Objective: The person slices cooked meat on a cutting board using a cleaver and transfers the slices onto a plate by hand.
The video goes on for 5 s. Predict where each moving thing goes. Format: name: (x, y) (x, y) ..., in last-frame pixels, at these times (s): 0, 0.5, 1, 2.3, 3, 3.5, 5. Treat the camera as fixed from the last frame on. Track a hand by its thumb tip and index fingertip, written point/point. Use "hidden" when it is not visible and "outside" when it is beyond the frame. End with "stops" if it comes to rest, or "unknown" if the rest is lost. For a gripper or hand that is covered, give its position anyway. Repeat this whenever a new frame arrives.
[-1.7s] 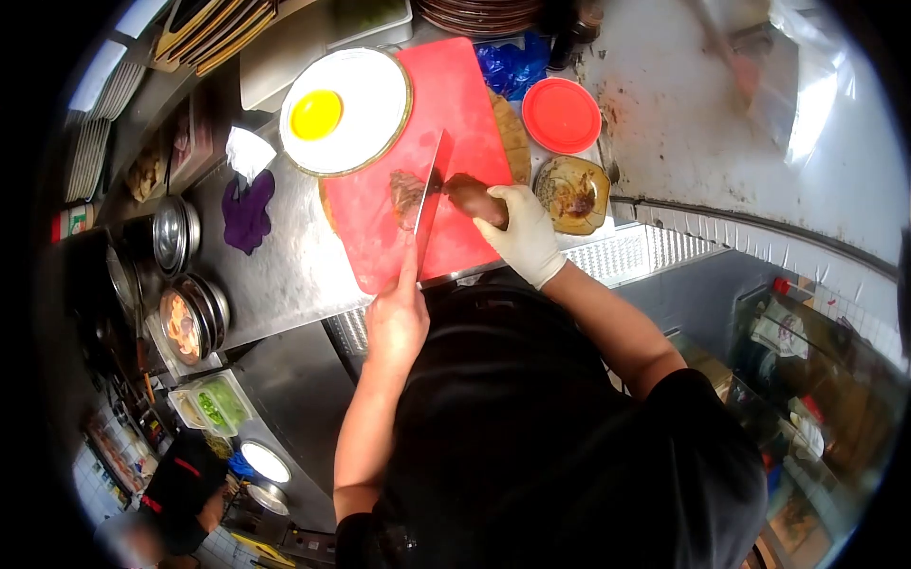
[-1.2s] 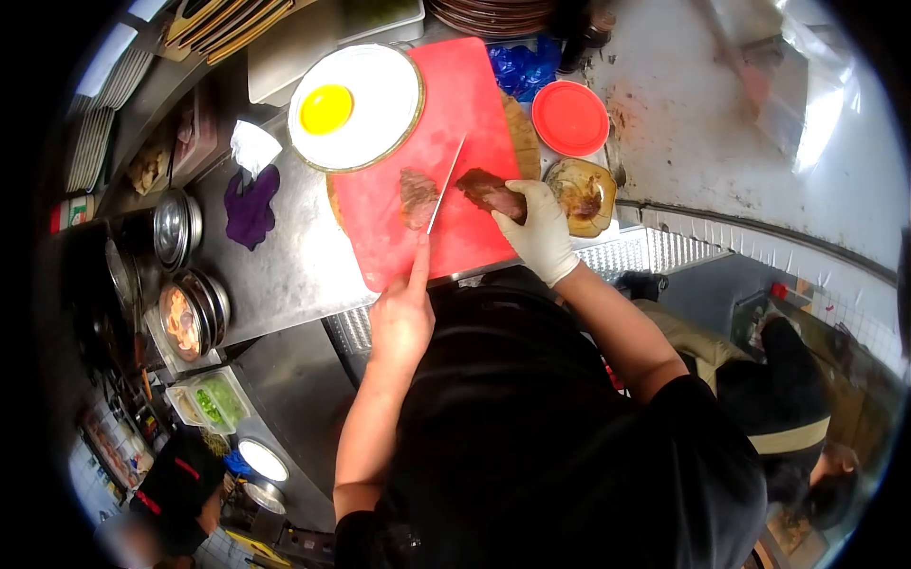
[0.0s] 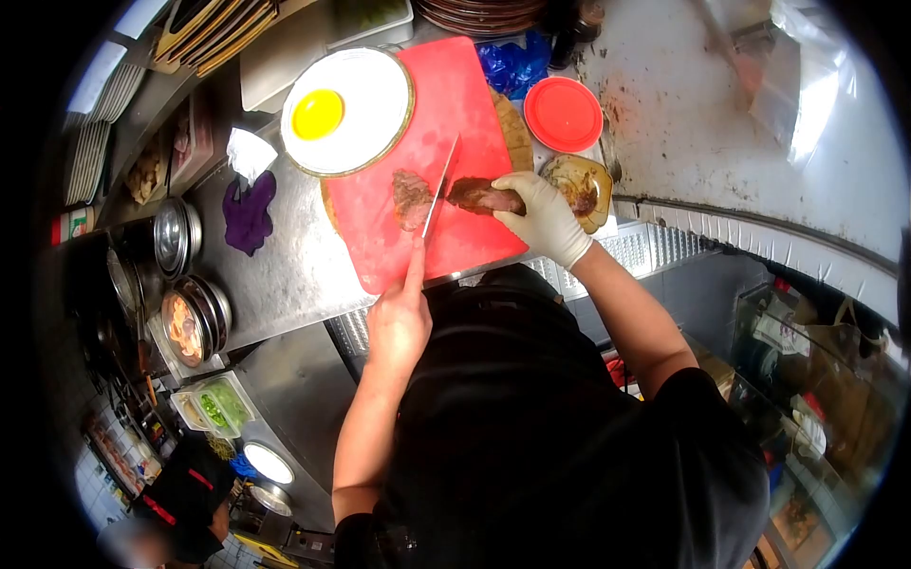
cleaver with wooden handle: (434, 211) (430, 210) (434, 205) (450, 238) (458, 210) (452, 179) (454, 225)
large chunk of cooked meat: (485, 196) (485, 197) (478, 206) (475, 204) (475, 204) (513, 193) (475, 121)
left hand: (411, 295)/(414, 237) (412, 290)/(411, 235) (412, 300)/(413, 243) (407, 340)/(426, 276) (418, 308)/(438, 238) (425, 280)/(433, 217) (411, 326)/(429, 265)
right hand: (500, 210)/(499, 184) (499, 199)/(504, 179) (489, 228)/(504, 208) (490, 222)/(493, 208) (488, 220)/(489, 208) (516, 203)/(522, 189) (473, 215)/(473, 207)

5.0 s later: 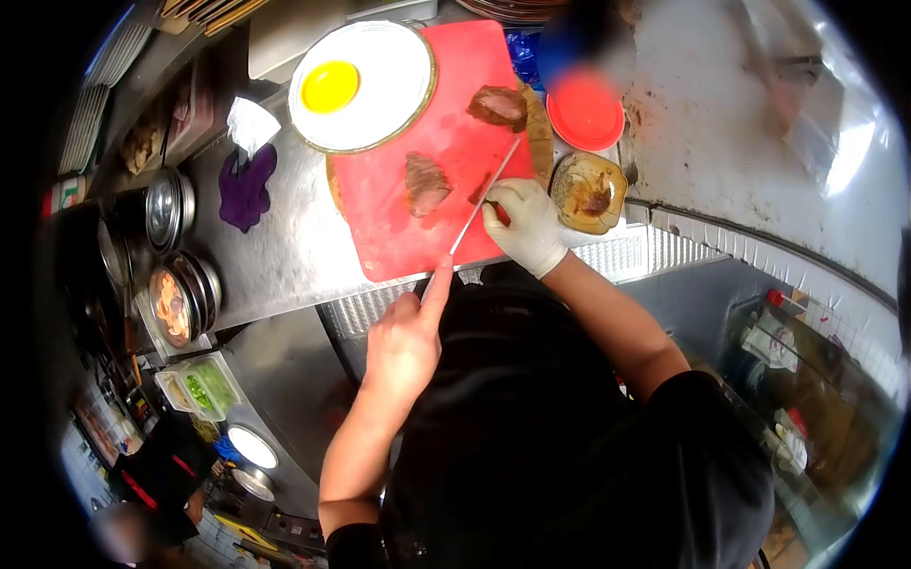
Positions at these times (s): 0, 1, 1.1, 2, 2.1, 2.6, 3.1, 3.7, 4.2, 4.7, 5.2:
cleaver with wooden handle: (473, 216) (444, 243) (439, 246) (437, 245) (436, 243) (436, 236) (437, 232) (444, 221) (454, 218) (448, 236) (450, 228)
small end piece of cooked meat: (498, 212) hidden hidden hidden hidden hidden hidden hidden (484, 190) stops
left hand: (417, 321)/(445, 257) (409, 329)/(438, 267) (406, 330)/(434, 269) (407, 331)/(431, 268) (405, 330)/(431, 265) (400, 326)/(426, 258) (402, 322)/(429, 250) (414, 301)/(439, 231) (417, 301)/(440, 239) (409, 327)/(435, 259) (412, 319)/(438, 250)
right hand: (489, 206)/(491, 199) (484, 218)/(475, 196) (478, 218)/(470, 200) (480, 214)/(474, 197) (483, 216)/(473, 200) (483, 213)/(476, 199) (485, 209)/(479, 201) (491, 208)/(484, 199) (493, 210)/(479, 191) (485, 212)/(467, 183) (487, 212)/(477, 193)

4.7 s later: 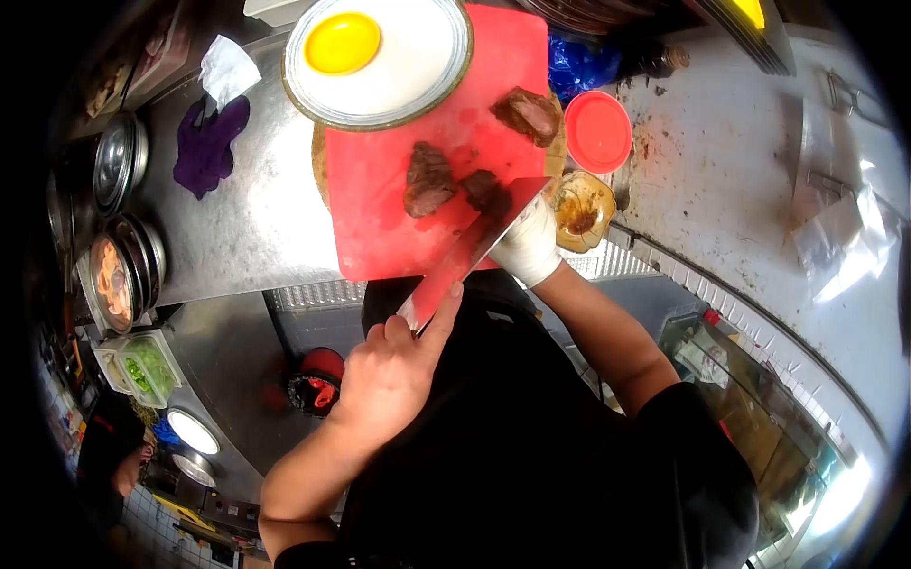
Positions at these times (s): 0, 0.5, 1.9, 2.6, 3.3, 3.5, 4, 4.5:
cleaver with wooden handle: (464, 256) (468, 249) (478, 246) (477, 247) (483, 235) (480, 236) (486, 247) (485, 246)
left hand: (406, 348)/(451, 284) (411, 341)/(458, 274) (407, 337)/(459, 272) (418, 337)/(468, 273) (413, 328)/(470, 260) (413, 324)/(464, 260) (411, 338)/(467, 272) (417, 341)/(474, 275)
right hand: (486, 221)/(477, 190) (487, 222)/(484, 201) (491, 223)/(486, 197) (487, 224)/(491, 207) (497, 222)/(501, 214) (497, 222)/(501, 214) (494, 225)/(502, 216) (493, 222)/(499, 207)

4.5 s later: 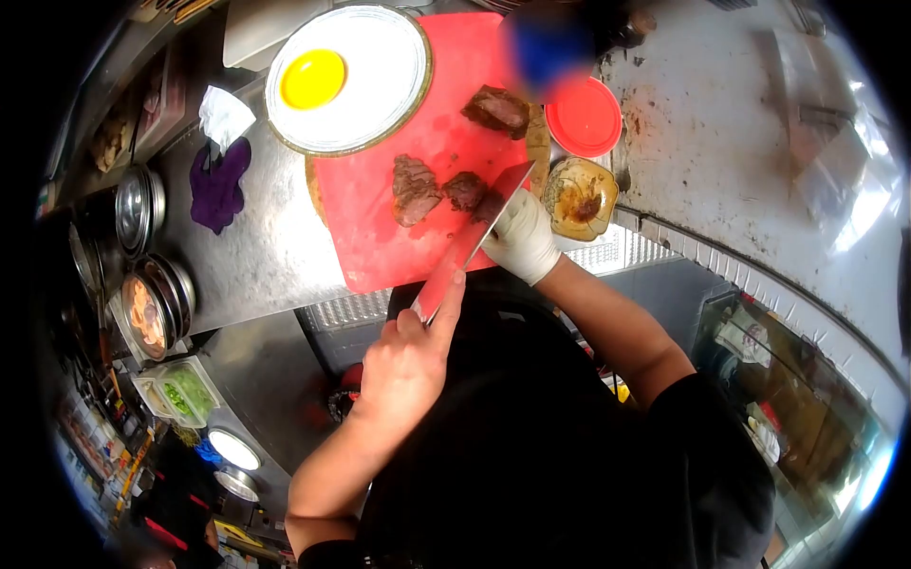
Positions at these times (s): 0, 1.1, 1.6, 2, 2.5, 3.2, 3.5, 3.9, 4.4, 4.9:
cleaver with wooden handle: (464, 245) (478, 211) (470, 251) (471, 243) (477, 231) (484, 234) (483, 243) (486, 240) (478, 243) (492, 199)
left hand: (412, 342)/(453, 274) (421, 296)/(458, 237) (415, 342)/(457, 279) (416, 341)/(456, 273) (417, 327)/(456, 257) (411, 332)/(451, 266) (410, 336)/(453, 268) (415, 337)/(458, 271) (414, 341)/(456, 273) (422, 288)/(456, 229)
right hand: (481, 221)/(481, 205) (484, 221)/(489, 215) (483, 225)/(487, 211) (482, 224)/(485, 210) (486, 223)/(487, 212) stops

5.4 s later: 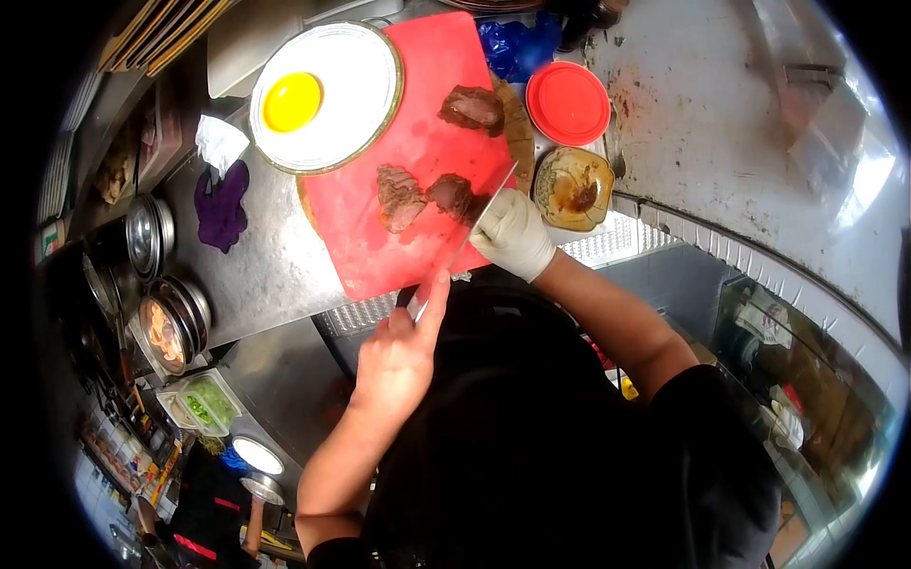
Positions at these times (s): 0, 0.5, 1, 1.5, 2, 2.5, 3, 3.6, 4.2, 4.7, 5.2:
cleaver with wooden handle: (458, 239) (467, 210) (466, 234) (469, 201) (409, 254) (275, 289) (281, 254) stops
thin slice of cooked meat: hidden hidden hidden hidden hidden hidden hidden hidden (458, 225) (417, 210) (348, 68)
left hand: (404, 340)/(438, 272) (410, 299)/(441, 240) (407, 330)/(441, 264) (413, 293)/(442, 233) (376, 341)/(363, 299) (303, 343)/(281, 319) (388, 251)/(374, 239) (466, 223)/(457, 211) (466, 229)/(459, 217) (422, 216)/(416, 202) (334, 95)/(338, 74)
right hand: (476, 224)/(482, 220) (475, 226)/(474, 216) (479, 226)/(478, 219) (477, 227)/(477, 219) (479, 226)/(488, 212) (466, 218)/(474, 192) (475, 214)/(476, 198) (484, 217)/(480, 201) (479, 227)/(479, 218) (481, 231)/(483, 227) (467, 203)/(466, 195)

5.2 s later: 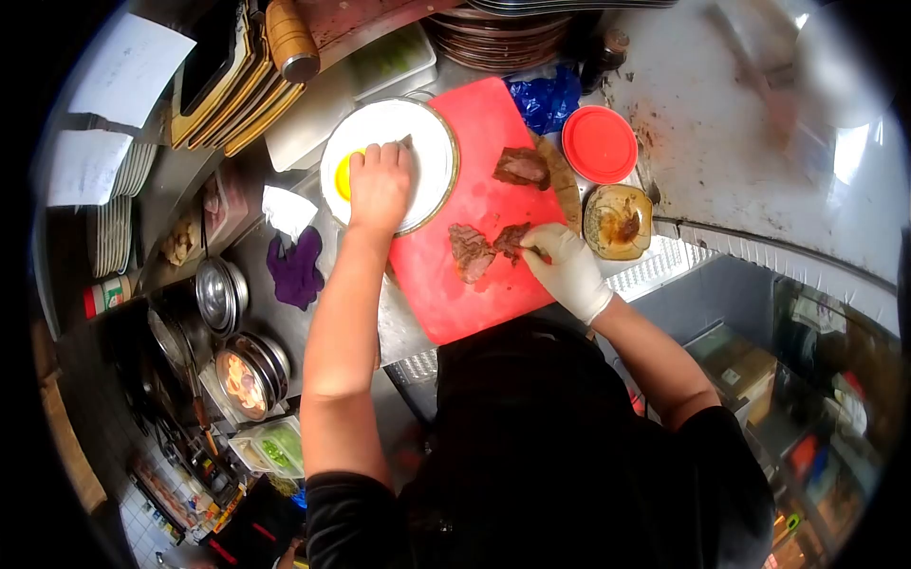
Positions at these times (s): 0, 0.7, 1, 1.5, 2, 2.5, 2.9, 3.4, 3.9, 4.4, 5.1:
thin slice of cooked meat: hidden hidden hidden hidden hidden hidden hidden hidden (402, 177) (395, 134) (388, 134)
thin slice of cooked meat: hidden hidden hidden hidden hidden hidden hidden (530, 238) (498, 212) (431, 143) (398, 133)
left hand: (400, 168)/(399, 148) (393, 173)/(388, 155) (403, 168)/(402, 149) (394, 169)/(398, 156) (390, 172)/(392, 163) (400, 186)/(398, 175) (498, 255)/(492, 239) (508, 252)/(504, 247) (396, 181)/(398, 179) (385, 130)/(384, 129) (383, 131)/(381, 129)
right hand: (530, 252)/(529, 245) (434, 166)/(433, 157) (441, 163)/(434, 152) (433, 166)/(417, 161) (421, 167)/(416, 159) (410, 166)/(406, 162) (529, 235)/(522, 220) (540, 244)/(542, 237) (512, 222)/(511, 213) (447, 147)/(441, 144) (402, 134)/(408, 143)

